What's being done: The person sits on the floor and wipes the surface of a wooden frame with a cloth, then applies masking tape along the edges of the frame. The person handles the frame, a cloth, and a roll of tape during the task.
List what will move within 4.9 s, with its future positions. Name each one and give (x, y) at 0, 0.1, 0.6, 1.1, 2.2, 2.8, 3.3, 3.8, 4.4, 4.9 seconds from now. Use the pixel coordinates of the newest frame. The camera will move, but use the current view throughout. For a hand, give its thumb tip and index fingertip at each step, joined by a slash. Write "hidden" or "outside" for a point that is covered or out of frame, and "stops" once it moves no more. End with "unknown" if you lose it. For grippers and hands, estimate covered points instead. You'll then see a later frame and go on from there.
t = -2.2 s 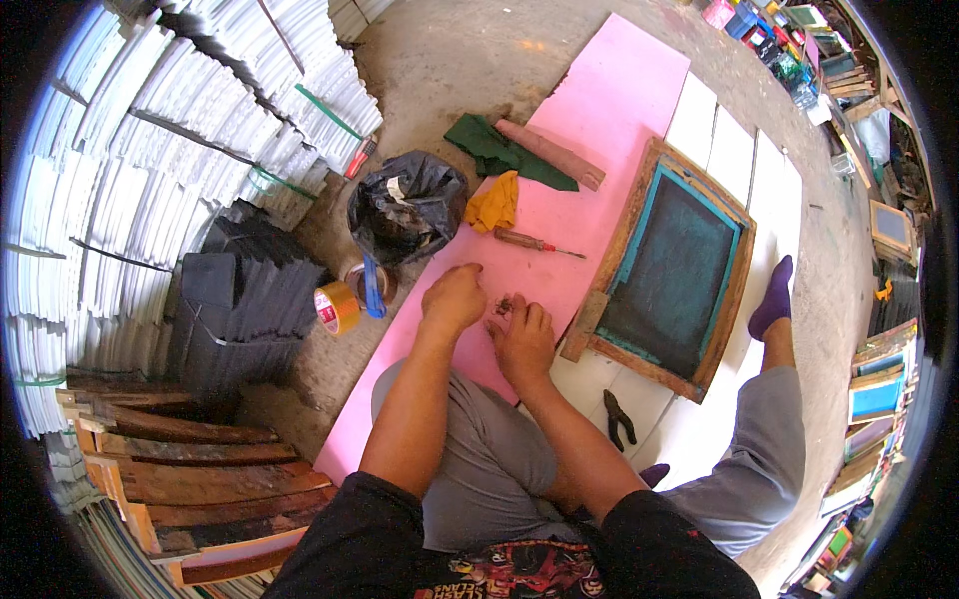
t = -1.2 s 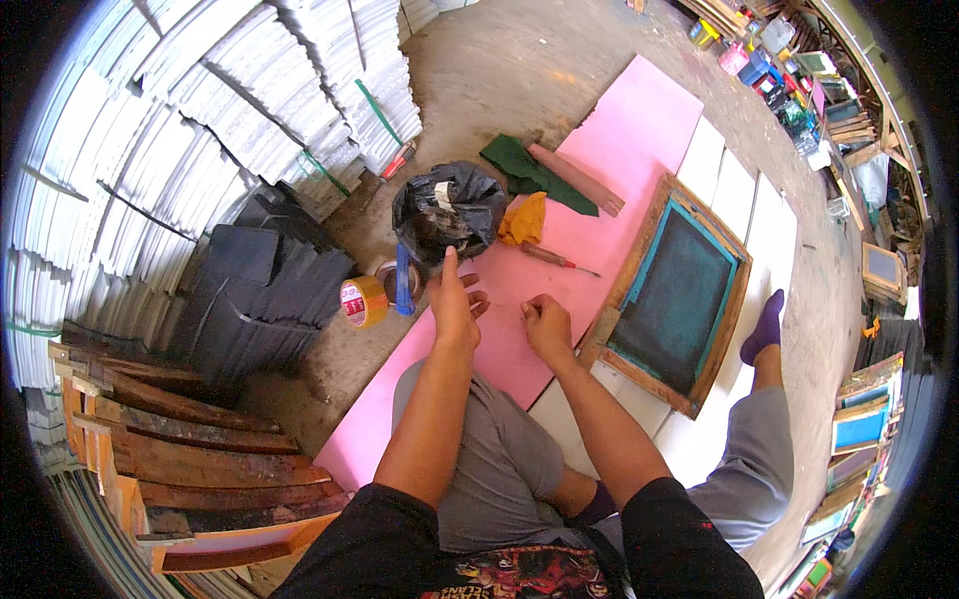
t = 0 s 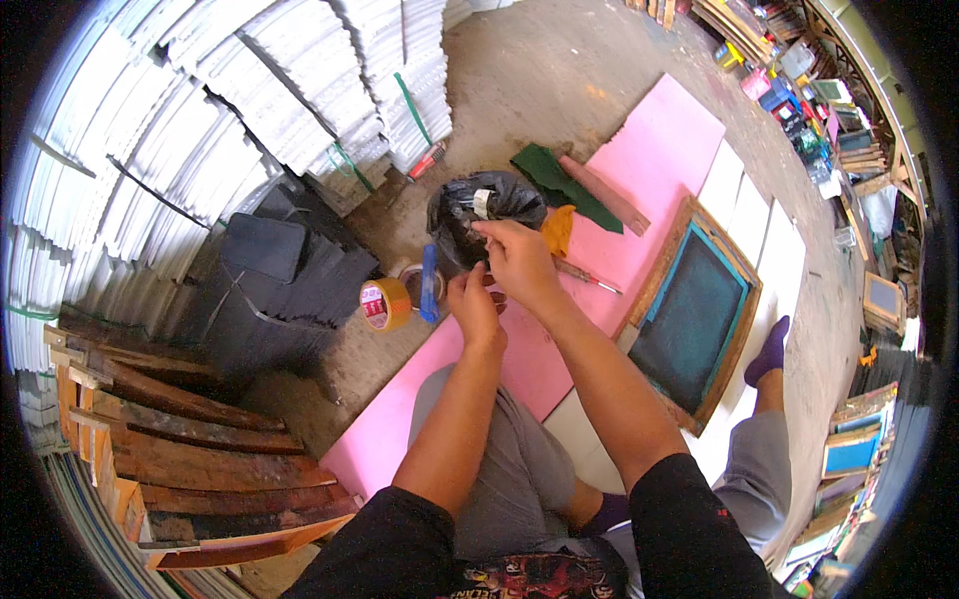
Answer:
left hand: (480, 265)/(487, 271) (511, 275)/(515, 279) (536, 303)/(528, 297) (540, 299)/(531, 293) (491, 266)/(500, 275) (495, 261)/(503, 271) (493, 261)/(501, 271) (483, 262)/(491, 275) (500, 255)/(508, 269) (569, 332)/(550, 324)
right hand: (493, 239)/(481, 222) (526, 255)/(515, 239) (544, 343)/(552, 325) (543, 339)/(548, 337) (494, 234)/(492, 223) (552, 328)/(557, 324) (546, 331)/(552, 330) (524, 271)/(530, 265) (557, 317)/(562, 305) (642, 401)/(660, 383)

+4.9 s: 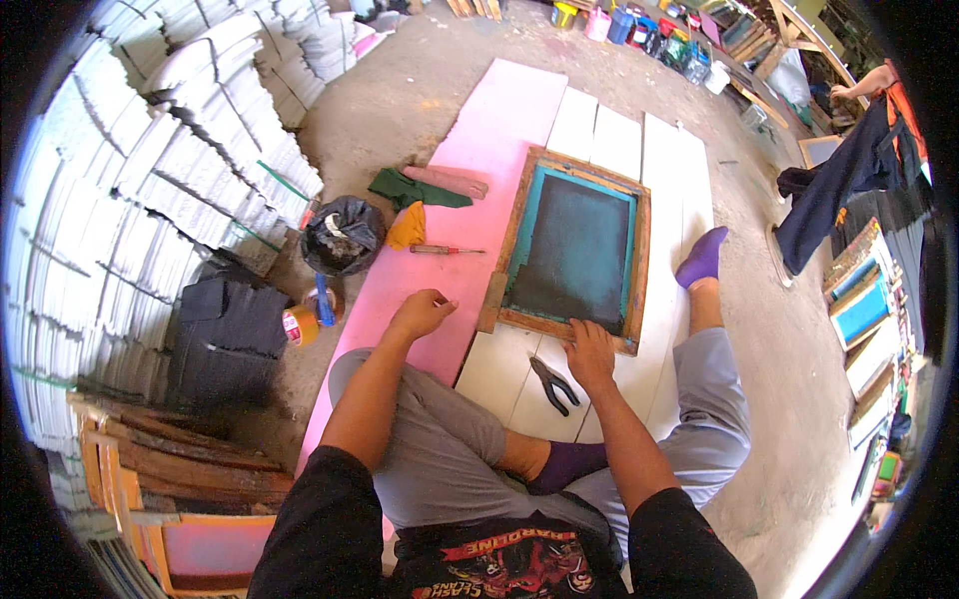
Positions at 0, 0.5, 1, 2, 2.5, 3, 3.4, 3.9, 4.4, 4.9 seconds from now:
dark green cloth: (414, 190) (414, 190) (414, 190) (451, 208) (460, 210) (531, 267) (608, 353) (586, 327) (591, 278) (573, 196)
left hand: (454, 304)/(441, 304) (434, 236)/(419, 216) (414, 192)/(404, 188) (449, 228)/(431, 215) (431, 188)/(429, 188) (536, 271)/(546, 282) (563, 347)/(560, 324) (550, 319)/(541, 305) (523, 309)/(503, 270) (524, 313)/(502, 273)
right hand: (563, 344)/(575, 321) (556, 355)/(572, 338) (543, 354)/(560, 329) (476, 288)/(481, 254) (479, 282)/(486, 257) (542, 277)/(543, 268) (626, 331)/(632, 312) (595, 327)/(609, 313) (616, 230)/(628, 222) (566, 204)/(568, 202)

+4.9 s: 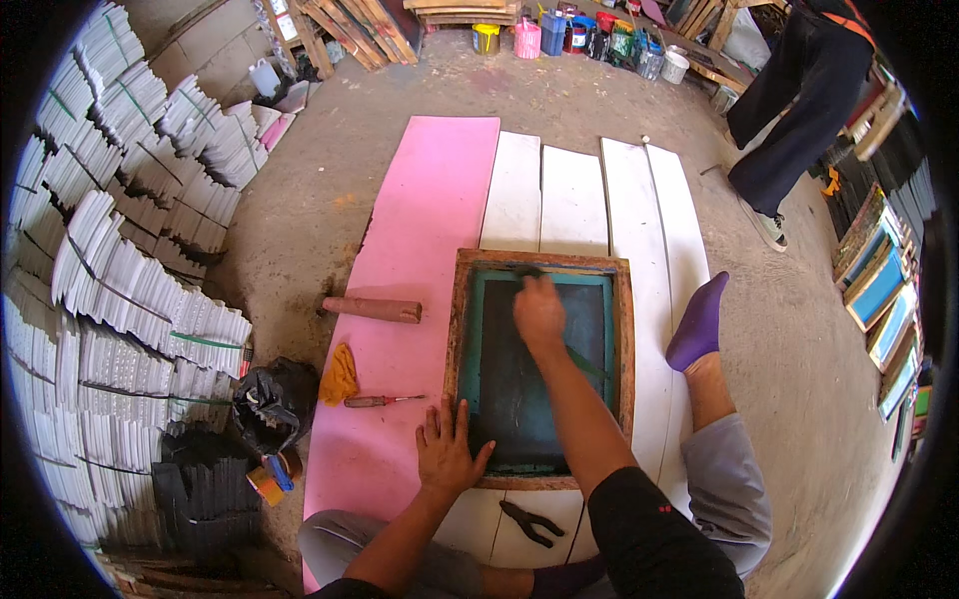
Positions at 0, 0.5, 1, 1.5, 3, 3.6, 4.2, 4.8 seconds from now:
dark green cloth: (533, 276) (548, 279) (500, 282) (491, 279) (526, 273) (571, 320) (589, 323) (570, 349)
right hand: (526, 292)/(529, 287) (536, 288)/(539, 287) (497, 293)/(499, 288) (485, 290)/(487, 285) (527, 295)/(531, 286) (580, 297)/(587, 291) (590, 291)/(592, 292) (584, 334)/(585, 333)

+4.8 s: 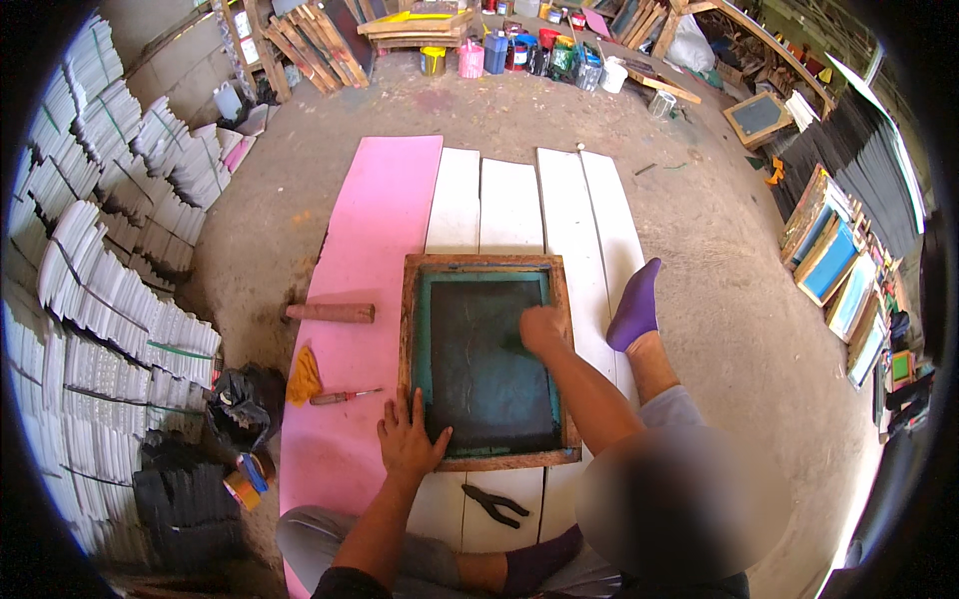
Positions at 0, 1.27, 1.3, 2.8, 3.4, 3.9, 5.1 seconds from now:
wooden screen printing frame: (487, 359) (487, 359) (487, 359) (487, 359) (487, 359) (487, 359) (483, 322)
dark green cloth: (517, 341) (438, 332) (434, 344) (528, 378) (502, 287) (480, 275) (553, 328)
right hand: (529, 326)/(531, 326) (442, 347)/(437, 334) (443, 346)/(439, 333) (533, 347)/(533, 348) (494, 303)/(496, 297) (474, 298)/(477, 287) (573, 326)/(578, 313)

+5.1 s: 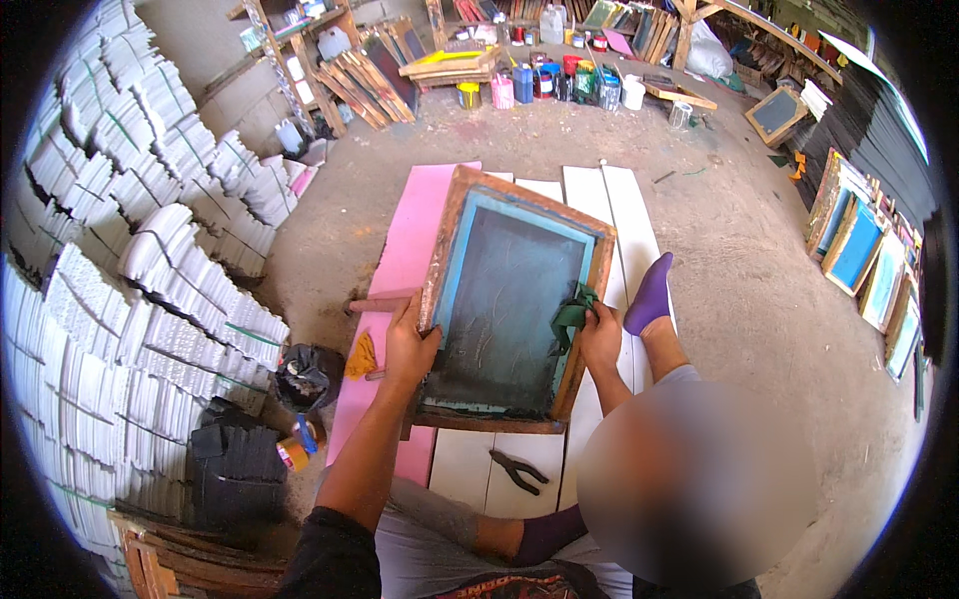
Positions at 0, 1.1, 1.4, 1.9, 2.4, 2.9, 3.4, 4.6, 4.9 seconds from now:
wooden screen printing frame: (506, 304) (548, 314) (569, 316) (553, 316) (541, 310) (544, 304) (540, 307) (556, 314) (559, 318)
dark green cloth: (572, 316) (444, 399) (447, 392) (436, 401) (455, 375) (426, 398) (454, 403) (489, 421) (479, 426)
left hand: (435, 328)/(422, 290) (436, 346)/(440, 322) (453, 346)/(456, 320) (435, 339)/(438, 316) (429, 327)/(436, 313) (432, 319)/(438, 305) (428, 332)/(432, 318) (453, 342)/(454, 322) (461, 343)/(461, 322)
right hand: (589, 313)/(594, 303) (452, 396)/(448, 384) (443, 405)/(441, 400) (437, 417)/(435, 405) (452, 386)/(455, 371) (420, 424)/(414, 410) (452, 427)/(447, 414) (485, 443)/(485, 430) (472, 430)/(481, 424)

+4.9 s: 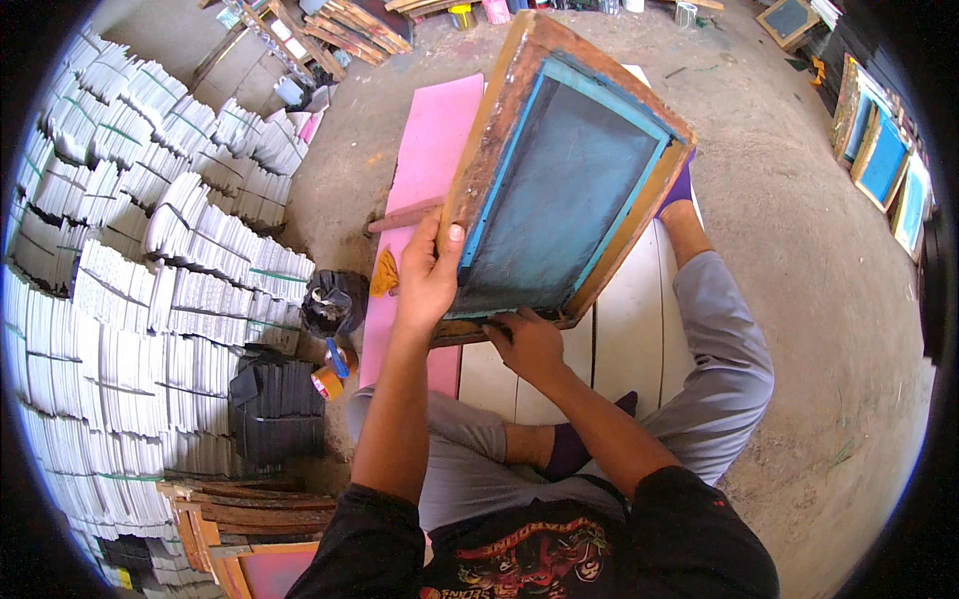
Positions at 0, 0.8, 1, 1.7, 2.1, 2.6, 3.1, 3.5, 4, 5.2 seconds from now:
wooden screen printing frame: (559, 190) (558, 189) (555, 188) (557, 187) (560, 189) (561, 188) (545, 185) (556, 184) (566, 185) (596, 189)
dark green cloth: (501, 325) (495, 350) (496, 351) (493, 319) (492, 318) (493, 321) (490, 318) (488, 315) (491, 312) (531, 316)
left hand: (459, 226)/(460, 208) (461, 229)/(457, 209) (460, 231)/(458, 211) (462, 228)/(460, 208) (463, 225)/(461, 206) (463, 223)/(459, 205) (453, 220)/(451, 204) (464, 217)/(459, 202) (481, 210)/(473, 191) (498, 218)/(490, 192)
right hand: (494, 330)/(503, 324) (489, 317)/(496, 317) (492, 318)/(495, 318) (483, 321)/(494, 314) (481, 321)/(494, 315) (484, 318)/(488, 314) (491, 321)/(496, 318) (481, 321)/(492, 316) (478, 315)/(493, 317) (518, 312)/(535, 313)

